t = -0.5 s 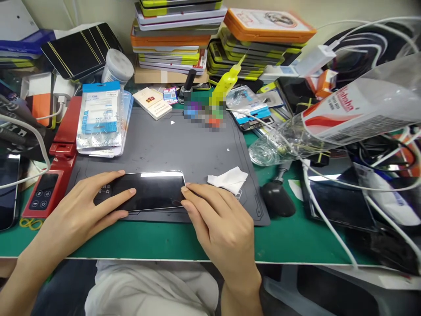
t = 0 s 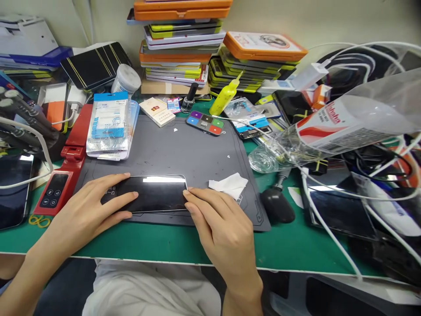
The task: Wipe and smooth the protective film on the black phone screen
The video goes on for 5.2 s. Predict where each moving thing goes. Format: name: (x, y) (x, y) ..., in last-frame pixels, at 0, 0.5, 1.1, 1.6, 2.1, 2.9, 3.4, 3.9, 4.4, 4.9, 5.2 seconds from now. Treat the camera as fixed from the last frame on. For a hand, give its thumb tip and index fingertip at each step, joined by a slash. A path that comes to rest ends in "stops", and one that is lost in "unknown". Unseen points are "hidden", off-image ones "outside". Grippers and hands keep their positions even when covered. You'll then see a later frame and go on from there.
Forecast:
left hand: (126, 210)/(134, 193) (126, 210)/(136, 193) (124, 209)/(137, 193) (125, 207)/(136, 193) (120, 209)/(135, 192) (119, 207)/(136, 192) (123, 209)/(135, 195) (123, 211)/(133, 195) (126, 214)/(128, 190) (128, 214)/(125, 176) (129, 210)/(127, 175)
right hand: (190, 203)/(185, 197) (193, 201)/(187, 193) (193, 198)/(186, 190) (178, 204)/(189, 177) (181, 203)/(188, 176) (181, 202)/(186, 179) (181, 207)/(186, 195) (181, 209)/(186, 201) (183, 206)/(191, 184) (184, 206)/(185, 191) (184, 206)/(186, 193)

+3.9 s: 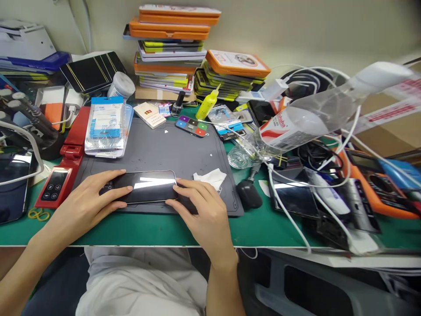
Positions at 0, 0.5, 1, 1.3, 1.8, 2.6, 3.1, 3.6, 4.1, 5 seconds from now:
white cleaning cloth: (212, 179) (212, 179) (212, 179) (212, 179) (212, 179) (212, 179) (212, 179) (212, 179) (205, 180) (127, 189)
left hand: (120, 204)/(129, 189) (123, 205)/(125, 184) (125, 205)/(122, 172) (126, 203)/(124, 171) (129, 205)/(123, 167) (130, 206)/(128, 175) (116, 209)/(116, 180) (116, 302)/(134, 287) (122, 201)/(109, 168) (123, 203)/(113, 170)
right hand: (171, 199)/(175, 192) (173, 197)/(179, 177) (174, 197)/(175, 184) (174, 197)/(175, 185) (174, 200)/(175, 189) (172, 202)/(173, 191) (191, 194)/(186, 185) (178, 307)/(162, 297) (206, 185)/(206, 182) (131, 204)/(131, 188)

